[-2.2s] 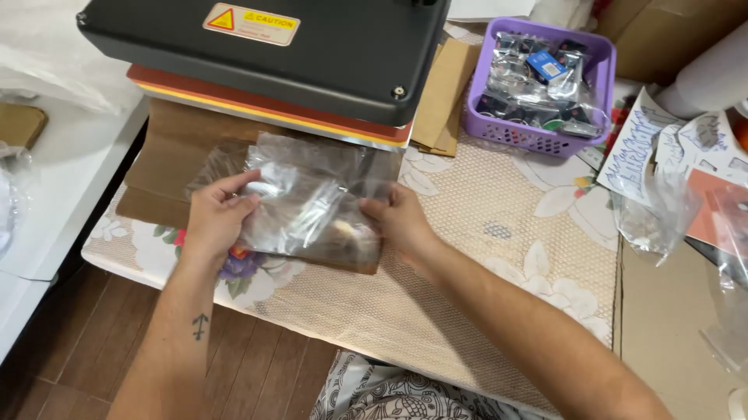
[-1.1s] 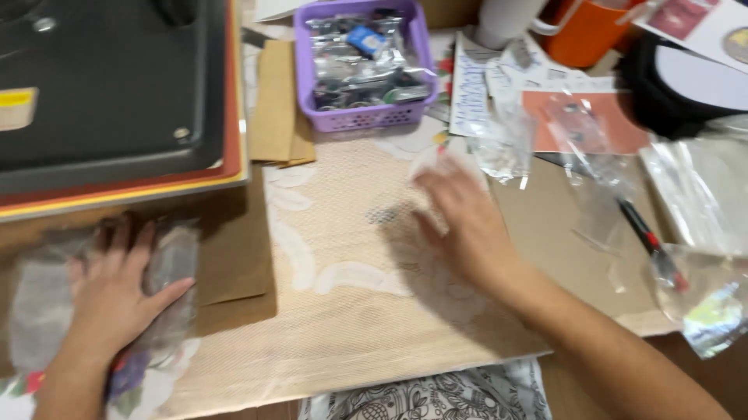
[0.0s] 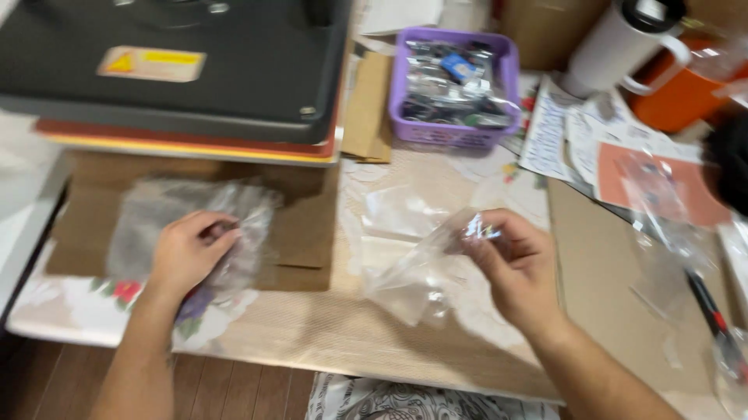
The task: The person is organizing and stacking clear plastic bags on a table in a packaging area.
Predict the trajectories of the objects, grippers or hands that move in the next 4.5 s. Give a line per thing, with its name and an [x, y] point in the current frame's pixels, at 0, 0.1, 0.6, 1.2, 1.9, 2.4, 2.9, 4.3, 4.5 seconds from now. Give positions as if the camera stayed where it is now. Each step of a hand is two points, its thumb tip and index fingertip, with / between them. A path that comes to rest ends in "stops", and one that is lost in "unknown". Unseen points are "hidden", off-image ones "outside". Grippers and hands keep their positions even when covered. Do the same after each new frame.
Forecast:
crumpled clear plastic bag: [418, 254] [348, 249] [294, 250] [380, 255] [379, 253] [347, 277] [312, 294] hidden hidden
narrow clear plastic bag: [658, 204] [658, 204] [658, 204] [658, 204] [658, 204] [658, 204] hidden [669, 191] [743, 208]
left hand: [239, 236]/[235, 222] [238, 240]/[236, 221] [251, 291]/[264, 232] [342, 238]/[342, 227] [308, 220]/[319, 230] [295, 263]/[280, 232] [159, 224]/[117, 198] unknown
right hand: [454, 238]/[456, 227] [393, 233]/[394, 232] [340, 228]/[341, 239] [411, 250]/[413, 247] [424, 255]/[429, 226] [397, 263]/[392, 242] [337, 293]/[328, 286] [698, 218]/[686, 207] outside

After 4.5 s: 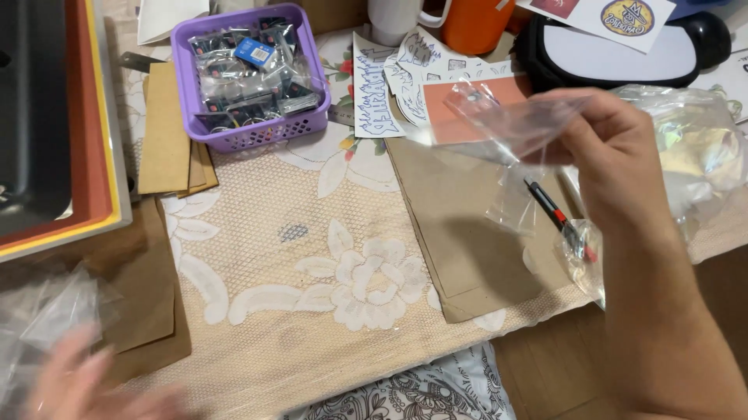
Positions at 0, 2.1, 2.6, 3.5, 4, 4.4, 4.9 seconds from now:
iridescent clear plastic bag: [587, 259] [587, 259] [587, 259] [659, 229] [465, 251] [39, 372] outside
left hand: [210, 377]/[153, 315] [29, 386]/[42, 382] unknown
right hand: [543, 119]/[526, 113] [375, 342]/[358, 291] [387, 333]/[389, 323] [615, 287]/[610, 285] [492, 254]/[471, 255] [412, 266]/[392, 246] [8, 398]/outside

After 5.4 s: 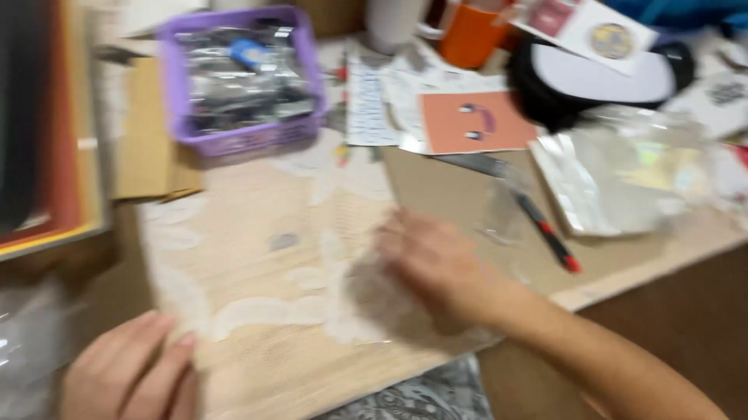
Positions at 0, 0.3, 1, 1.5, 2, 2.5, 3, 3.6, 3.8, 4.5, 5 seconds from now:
stack of clear plastic bags: [608, 177] [608, 177] [619, 180] [610, 184] [610, 180] [628, 175] [477, 214] [286, 269] [284, 268] [291, 264] [294, 270]
left hand: [185, 366]/[190, 341] [480, 241]/[498, 232] [569, 134]/[572, 139] [562, 132]/[558, 134] [587, 135]/[575, 133] [611, 168]/[604, 162] [453, 202]/[449, 187] [242, 274]/[237, 250] [251, 285]/[230, 247] [230, 281]/[222, 246] [231, 265]/[247, 235]
right hand: [405, 273]/[384, 254] [663, 173]/[676, 158] [621, 227]/[625, 216] [625, 223]/[631, 214] [632, 219]/[632, 212] [627, 230]/[632, 209] [663, 219]/[653, 209] [353, 291]/[355, 247] [342, 279]/[347, 241] [348, 253]/[356, 212] [343, 286]/[349, 238]

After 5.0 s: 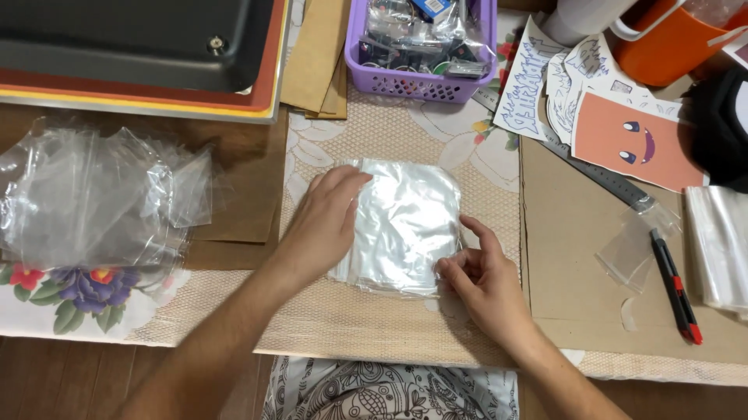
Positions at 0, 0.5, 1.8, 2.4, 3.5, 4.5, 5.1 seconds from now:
clear plastic wrapper: [409, 228] [410, 217] [229, 193] [166, 250] [451, 196] [434, 10] [436, 14]
left hand: [351, 200]/[371, 178] [389, 191]/[381, 159] [213, 231]/[213, 225] [84, 253]/[81, 244] [395, 227]/[371, 156] outside [347, 223]/[342, 200]
right hand: [443, 261]/[462, 217] [444, 259]/[463, 216] [351, 217]/[341, 138] [298, 230]/[280, 208] [557, 121]/[514, 128] [531, 33]/[532, 46] [449, 250]/[468, 205]

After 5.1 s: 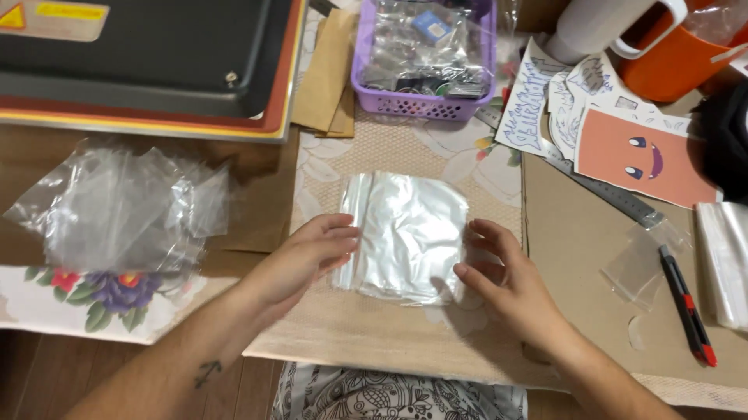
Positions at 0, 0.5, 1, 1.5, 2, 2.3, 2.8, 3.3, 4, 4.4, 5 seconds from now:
stack of clear plastic bags: [403, 237] [367, 204] [367, 204] [367, 204] [392, 235] [382, 238] [409, 229] [525, 231] [579, 234] [581, 229] [462, 228]
stack of clear plastic bags: hidden [418, 241] [464, 228] [562, 230] stops
left hand: [354, 241]/[351, 219] [409, 238]/[404, 222] [457, 222]/[471, 196] [331, 225]/[331, 204] [341, 218]/[329, 200] [363, 227]/[358, 209] [380, 211]/[389, 196] [457, 225]/[467, 222] [534, 301]/[532, 217] [549, 297]/[528, 210] [424, 229]/[430, 223]
right hand: [453, 269]/[473, 224] [450, 268]/[466, 231] [496, 219]/[480, 213] [574, 233]/[575, 222] [433, 258]/[466, 217] [414, 251]/[435, 217] [432, 235]/[425, 223] [528, 221]/[530, 223] [586, 231]/[596, 222] [580, 227]/[587, 212] [447, 243]/[459, 218]

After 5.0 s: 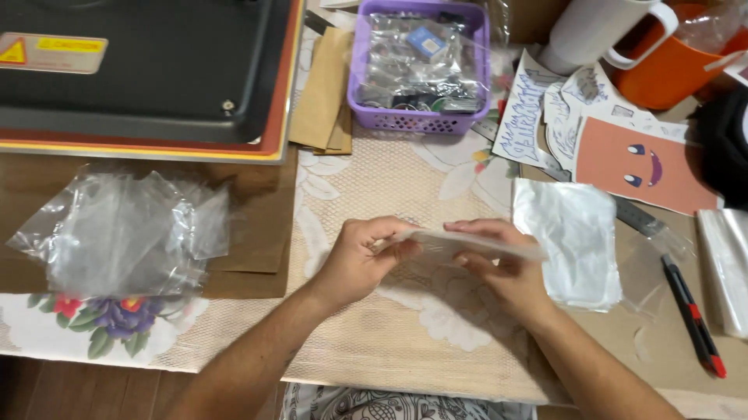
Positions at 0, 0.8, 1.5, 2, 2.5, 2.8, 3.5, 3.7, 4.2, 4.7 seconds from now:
stack of clear plastic bags: [462, 245] [451, 234] [463, 222] [417, 226] [421, 228] [419, 229] [416, 226] [415, 227] [445, 231] [454, 255]
left hand: [424, 247]/[430, 241] [405, 240]/[403, 199] [421, 260]/[418, 257] [454, 265]/[437, 244] [437, 249]/[434, 256] [443, 247]/[436, 254] [437, 253]/[430, 259] [428, 253]/[422, 264] [336, 231]/[336, 229] [349, 241]/[343, 223]
right hand: [448, 258]/[459, 233] [467, 245]/[460, 231] [476, 236]/[470, 224] [469, 253]/[434, 223] [434, 276]/[431, 232] [428, 270]/[428, 228] [426, 275]/[430, 232] [424, 276]/[429, 235] [475, 232]/[472, 229] [485, 258]/[481, 258]

